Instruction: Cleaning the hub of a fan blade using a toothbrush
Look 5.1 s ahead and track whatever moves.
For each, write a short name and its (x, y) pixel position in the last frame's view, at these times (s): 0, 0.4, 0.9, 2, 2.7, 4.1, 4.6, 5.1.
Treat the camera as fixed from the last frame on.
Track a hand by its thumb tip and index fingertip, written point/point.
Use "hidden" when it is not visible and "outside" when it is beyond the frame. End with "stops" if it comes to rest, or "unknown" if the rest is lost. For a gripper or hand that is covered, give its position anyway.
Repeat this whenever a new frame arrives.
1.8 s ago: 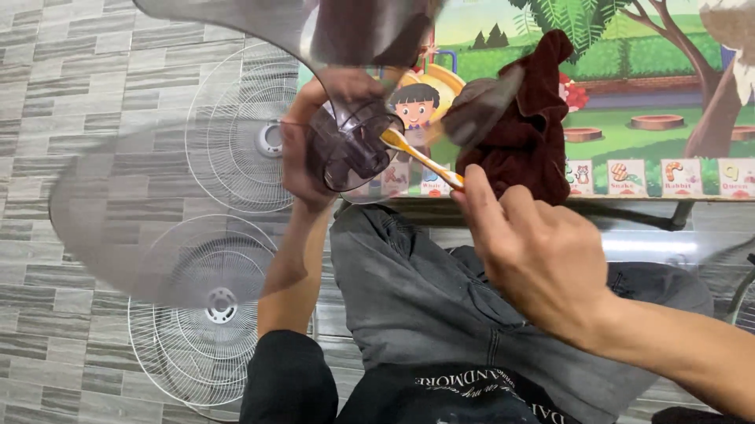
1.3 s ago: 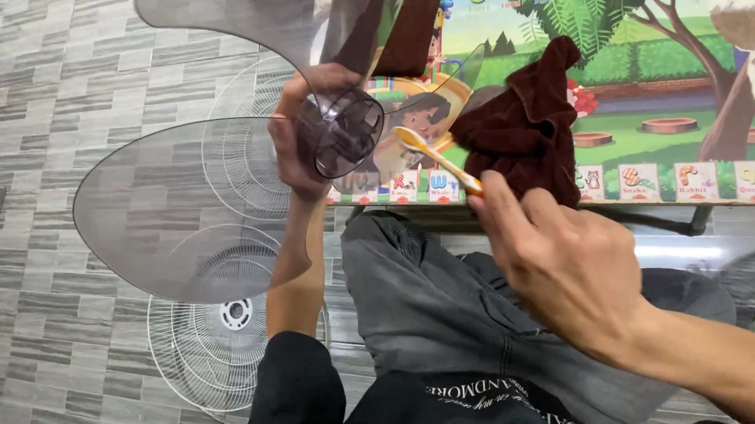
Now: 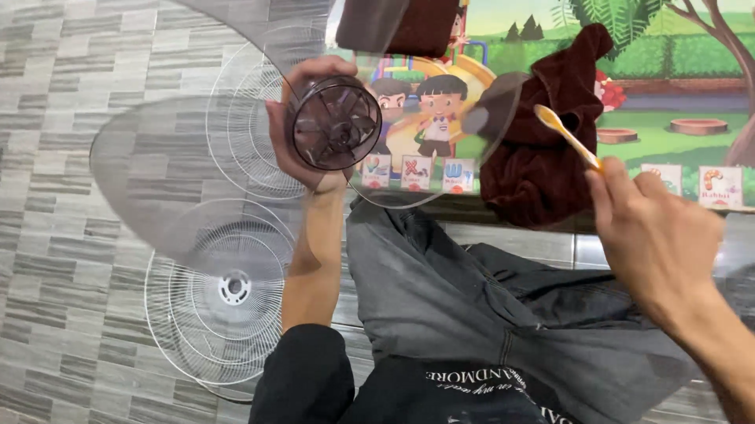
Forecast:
translucent gray fan blade: (334, 121) (362, 118) (391, 139) (400, 173) (405, 166) (428, 198) (430, 181) (424, 177)
orange and white toothbrush: (592, 161) (545, 174) (555, 195) (611, 139) (664, 181) (526, 263) (506, 239) (516, 234)
left hand: (265, 107)/(326, 73) (313, 88)/(370, 63) (355, 106)/(399, 84) (353, 132)/(408, 145) (373, 134)/(410, 129) (392, 166)/(462, 146) (395, 184)/(439, 137) (387, 177)/(425, 129)
right hand: (601, 168)/(622, 167) (546, 178)/(564, 201) (563, 209)/(570, 210) (606, 137)/(622, 137) (680, 175)/(681, 214) (544, 262)/(539, 249) (524, 246)/(532, 238) (532, 247)/(525, 236)

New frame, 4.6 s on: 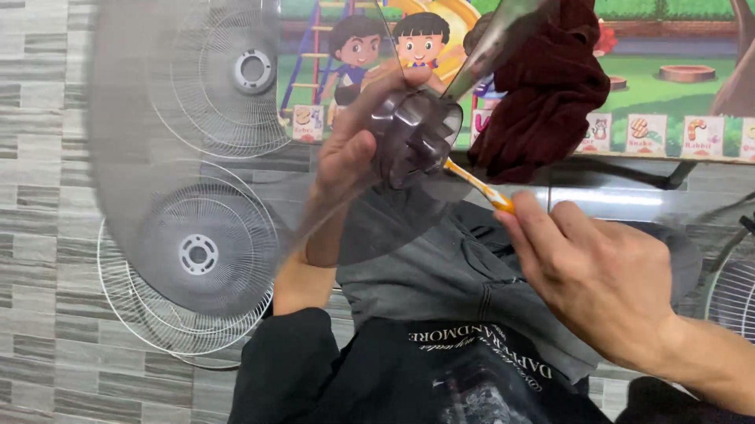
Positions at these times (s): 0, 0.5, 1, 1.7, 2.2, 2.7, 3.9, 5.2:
translucent gray fan blade: (414, 137) (407, 133) (422, 125) (389, 105) (391, 145) (410, 147) (400, 146) (403, 143)
orange and white toothbrush: (499, 200) (510, 195) (488, 187) (480, 170) (538, 215) (594, 260) (454, 224) (446, 237)
left hand: (372, 142)/(423, 81) (363, 133)/(406, 73) (385, 141)/(416, 62) (345, 129)/(382, 36) (341, 81)/(442, 78) (356, 129)/(445, 89) (348, 168)/(408, 89) (348, 171)/(399, 76)
right hand: (519, 208)/(528, 199) (528, 208)/(520, 197) (516, 185)/(519, 167) (511, 172)/(518, 146) unknown

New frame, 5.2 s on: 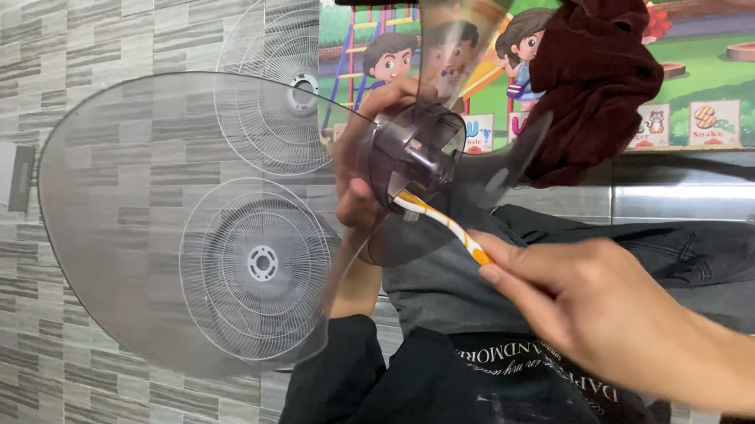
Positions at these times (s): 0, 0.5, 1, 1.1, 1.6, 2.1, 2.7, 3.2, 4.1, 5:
translucent gray fan blade: (414, 155) (380, 161) (395, 152) (399, 152) (362, 133) (385, 155) (375, 133) (410, 182) (417, 168) (402, 130)
orange and white toothbrush: (471, 245) (479, 248) (467, 230) (465, 241) (606, 236) (597, 135) (601, 156) (639, 179) outside (487, 190)
left hand: (361, 188)/(407, 90) (336, 198)/(359, 105) (356, 196)/(381, 101) (358, 199)/(384, 102) (310, 155)/(336, 74) (315, 127)/(400, 93) (343, 108)/(410, 101) (394, 118)/(452, 159) (348, 124)/(434, 113) (348, 117)/(402, 53)
right hand: (499, 276)/(477, 239) (529, 260)/(499, 225) (510, 265)/(484, 209) (495, 273)/(480, 242) (633, 238)/(590, 230) (604, 153)/(610, 133) (620, 179)/(616, 154) (752, 171)/(753, 147) (698, 238)/(705, 243) (500, 213)/(496, 198)

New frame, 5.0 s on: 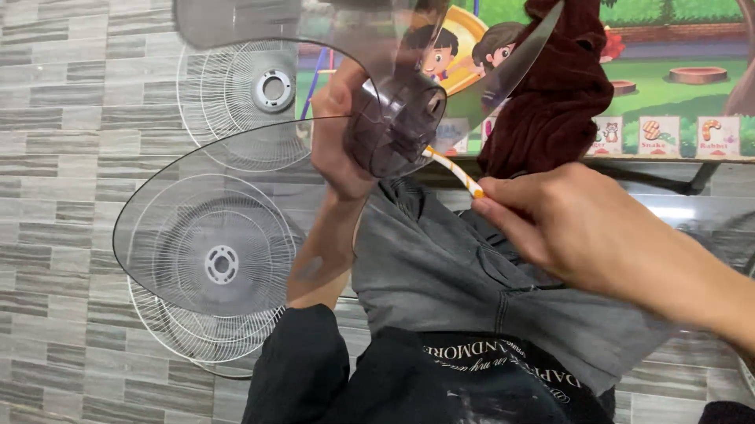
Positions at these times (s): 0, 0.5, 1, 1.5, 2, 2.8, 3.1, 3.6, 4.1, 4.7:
translucent gray fan blade: (398, 125) (321, 62) (335, 78) (325, 63) (321, 90) (336, 82) (358, 85) (341, 100) (363, 107) (358, 116)
orange and white toothbrush: (472, 188) (475, 143) (426, 151) (422, 130) (460, 165) (435, 139) (439, 155) (486, 194) (442, 182) (425, 194)
left hand: (348, 110)/(401, 53) (250, 31)/outside (264, 67)/(344, 13) (242, 38)/outside (244, 60)/(327, 27) (254, 83)/(326, 13) (282, 67)/(361, 20) (259, 72)/(356, 38) (279, 102)/(359, 43) (280, 128)/(355, 60)
right hand: (484, 209)/(480, 197) (493, 160)/(485, 129) (441, 174)/(448, 148) (451, 143)/(451, 100) (487, 191)/(480, 146) (454, 151)/(462, 119) (456, 174)/(467, 152) (516, 207)/(501, 167) (463, 203)/(454, 165) (454, 207)/(439, 168)

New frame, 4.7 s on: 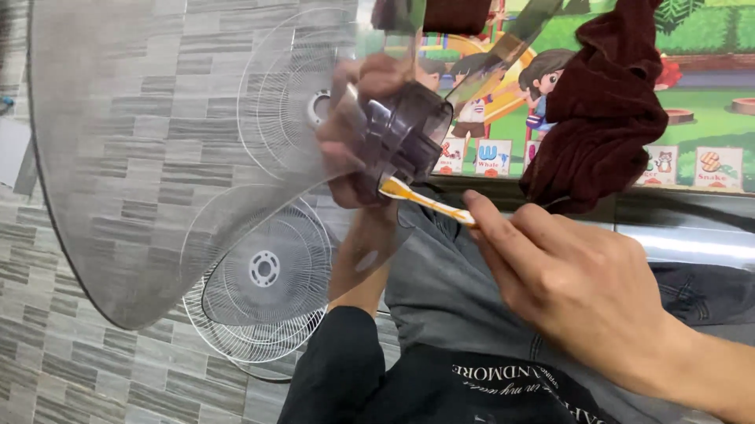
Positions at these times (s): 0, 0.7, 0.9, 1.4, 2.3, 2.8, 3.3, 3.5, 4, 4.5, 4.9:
translucent gray fan blade: (401, 137) (385, 149) (376, 153) (390, 142) (348, 161) (341, 173) (344, 178) (345, 181) (363, 168) (393, 186) (403, 187)
orange and white toothbrush: (462, 217) (459, 240) (503, 242) (445, 229) (608, 164) (715, 173) (667, 177) (686, 180) (671, 170) (683, 162) (691, 163)
left hand: (327, 145)/(403, 85) (327, 164)/(383, 98) (302, 163)/(372, 98) (318, 150)/(385, 91) (297, 137)/(348, 108) (297, 158)/(339, 120) (298, 161)/(351, 132) (302, 164)/(350, 134) (331, 161)/(363, 126) (354, 148)/(409, 140) (360, 148)/(414, 142)
right hand: (490, 229)/(477, 190) (534, 269)/(483, 204) (553, 263)/(519, 209) (471, 263)/(462, 227) (622, 189)/(626, 182) (562, 161)/(572, 110) (606, 191)/(575, 156) (618, 177)/(602, 143) (627, 186)/(604, 147) (641, 170)/(631, 149) (644, 183)/(628, 145)

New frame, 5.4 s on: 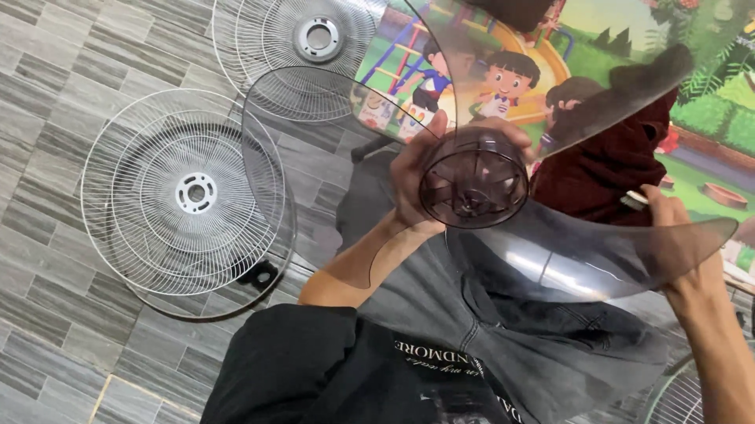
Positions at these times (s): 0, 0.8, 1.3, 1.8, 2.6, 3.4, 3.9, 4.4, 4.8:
translucent gray fan blade: (474, 179) (487, 149) (507, 134) (561, 145) (583, 122) (569, 129) (535, 114) (557, 137) (531, 134)
orange and white toothbrush: (675, 221) (657, 248) (702, 233) (703, 243) (722, 262) (684, 255) (699, 228) (678, 253) (720, 280)
left hand: (435, 111)/(519, 136) (441, 123)/(490, 108) (455, 92)/(513, 85) (529, 82)/(594, 88) (577, 112)/(592, 68) (514, 89)/(543, 68) (492, 84)/(525, 53) (502, 82)/(580, 69) (482, 71)/(599, 89)
right hand: (646, 222)/(650, 185) (622, 269)/(623, 214) (644, 229)/(612, 186) (667, 225)/(612, 165) (692, 221)/(646, 170) (632, 240)/(609, 184) (651, 222)/(634, 173) (616, 239)/(601, 175) (722, 276)/(707, 231)

